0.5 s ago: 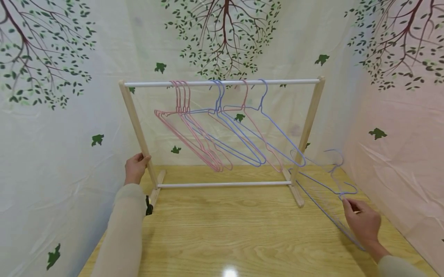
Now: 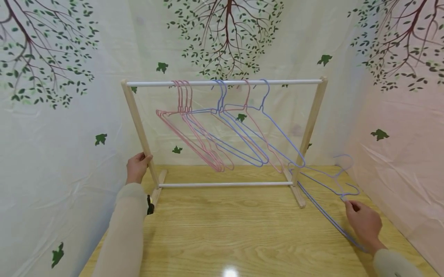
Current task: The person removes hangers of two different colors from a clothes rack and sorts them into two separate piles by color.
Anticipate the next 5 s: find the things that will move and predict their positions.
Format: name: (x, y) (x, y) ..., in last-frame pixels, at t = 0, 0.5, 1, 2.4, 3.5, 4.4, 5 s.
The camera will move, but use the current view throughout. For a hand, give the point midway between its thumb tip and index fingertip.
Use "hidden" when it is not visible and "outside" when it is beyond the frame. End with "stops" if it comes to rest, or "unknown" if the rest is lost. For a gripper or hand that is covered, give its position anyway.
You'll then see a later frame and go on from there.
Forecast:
blue wire hanger: (332, 191) (336, 197) stops
blue wire hanger: (266, 128) (266, 128) (266, 128) (266, 128) (267, 123) (285, 117) (309, 132)
right hand: (348, 203) (353, 204) (354, 194) (290, 125) (284, 130) (304, 130) (331, 152)

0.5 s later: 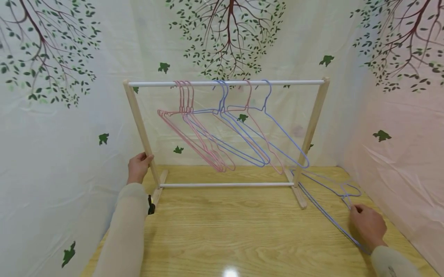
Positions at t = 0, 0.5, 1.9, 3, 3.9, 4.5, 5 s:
blue wire hanger: (268, 129) (268, 129) (268, 129) (269, 124) (287, 118) (311, 132) (326, 145)
right hand: (355, 205) (355, 195) (291, 126) (285, 130) (305, 131) (333, 153) (350, 169)

